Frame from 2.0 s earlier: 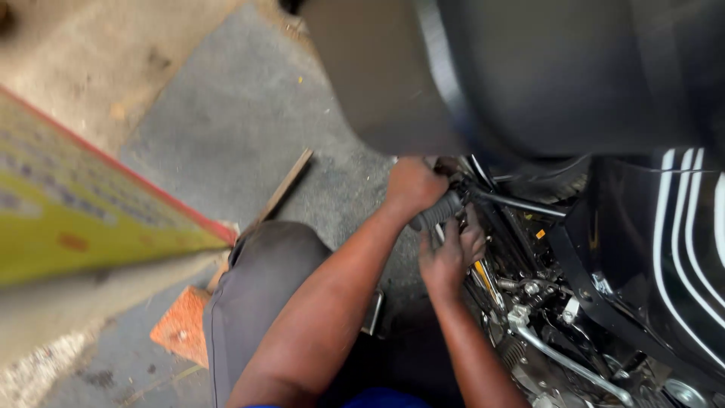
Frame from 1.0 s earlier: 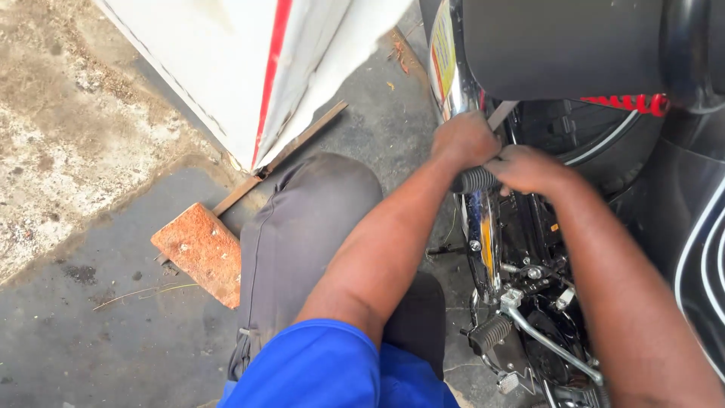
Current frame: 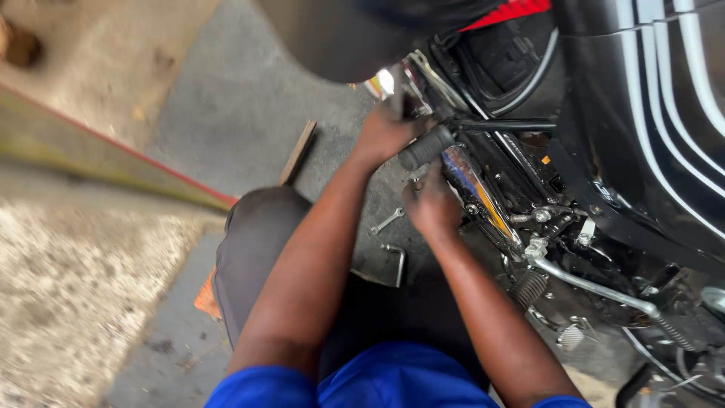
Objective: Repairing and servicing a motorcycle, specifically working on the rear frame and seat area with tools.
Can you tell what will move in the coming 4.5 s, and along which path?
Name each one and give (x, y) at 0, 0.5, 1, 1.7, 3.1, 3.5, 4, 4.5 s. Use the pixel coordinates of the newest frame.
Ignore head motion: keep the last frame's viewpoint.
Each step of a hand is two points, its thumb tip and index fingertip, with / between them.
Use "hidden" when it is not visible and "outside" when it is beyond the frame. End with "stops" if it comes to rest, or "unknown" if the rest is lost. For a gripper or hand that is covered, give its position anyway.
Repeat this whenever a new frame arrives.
bent flat metal support bracket: (398, 104) (384, 137) (384, 134) (384, 128) (356, 110) (338, 110) (351, 100) (365, 88)
left hand: (423, 127)/(415, 110) (408, 148)/(403, 141) (408, 153)/(410, 128) (425, 126)/(416, 119) (365, 138)/(365, 142) (341, 134)/(344, 141) (342, 122)/(349, 129) (391, 121)/(396, 116)
right hand: (408, 186)/(439, 150) (406, 184)/(432, 158) (393, 191)/(426, 163) (415, 160)/(427, 147) (391, 111)/(400, 100) (386, 112)/(391, 105) (382, 113)/(395, 101) (393, 103)/(406, 100)

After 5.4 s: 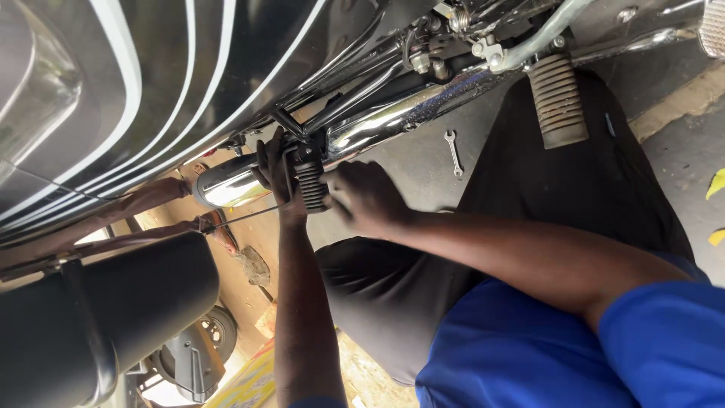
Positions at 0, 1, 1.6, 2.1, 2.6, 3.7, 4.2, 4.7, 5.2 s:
bent flat metal support bracket: (266, 211) (273, 213) (275, 214) (267, 212) (266, 207) (274, 203) (276, 205) (280, 206) (281, 200)
left hand: (312, 155)/(299, 142) (317, 158)/(307, 148) (317, 158)/(309, 153) (304, 149)/(293, 139) (304, 149)/(296, 139) (299, 152)/(300, 147) (299, 159)/(299, 156) (306, 164)/(308, 151) (305, 159)/(306, 153)
right hand: (321, 201)/(318, 175) (330, 194)/(322, 154) (327, 179)/(324, 168) (286, 214)/(276, 196) (281, 200)/(275, 201) (287, 197)/(273, 196) (291, 200)/(285, 199) (291, 199)/(286, 200) (286, 196)/(278, 196)

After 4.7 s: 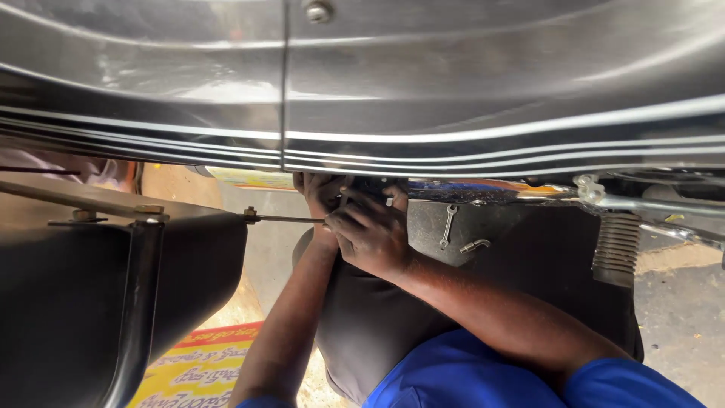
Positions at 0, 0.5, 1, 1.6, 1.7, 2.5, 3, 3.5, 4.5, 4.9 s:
left hand: (355, 189)/(355, 175) (356, 183)/(354, 176) (362, 180)/(361, 182) (362, 184)/(362, 180) (363, 182)/(363, 179) (362, 182)/(365, 177) (363, 187)/(360, 180) (364, 188)/(361, 182) (363, 187)/(356, 188) (366, 199)/(354, 167)
right hand: (333, 221)/(331, 221) (332, 217)/(327, 214) (332, 218)/(330, 220) (333, 219)/(332, 220) (333, 218)/(332, 220) (333, 218)/(331, 220) (337, 216)/(331, 219) (334, 218)/(331, 220) (388, 233)/(400, 214) (398, 197)/(395, 173)

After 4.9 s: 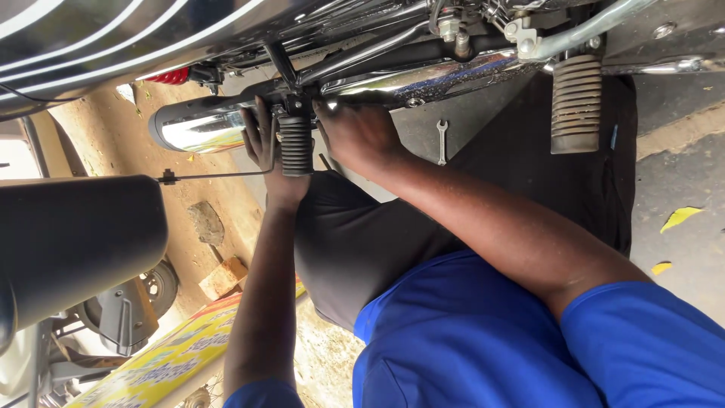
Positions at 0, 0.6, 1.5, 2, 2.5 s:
left hand: (311, 135)/(281, 105) (314, 144)/(287, 107) (318, 163)/(294, 113) (321, 164)/(300, 116) (315, 160)/(291, 123)
right hand: (327, 123)/(316, 98) (322, 107)/(321, 104) (319, 101)/(322, 90) (321, 113)/(320, 87) (320, 117)/(321, 94)

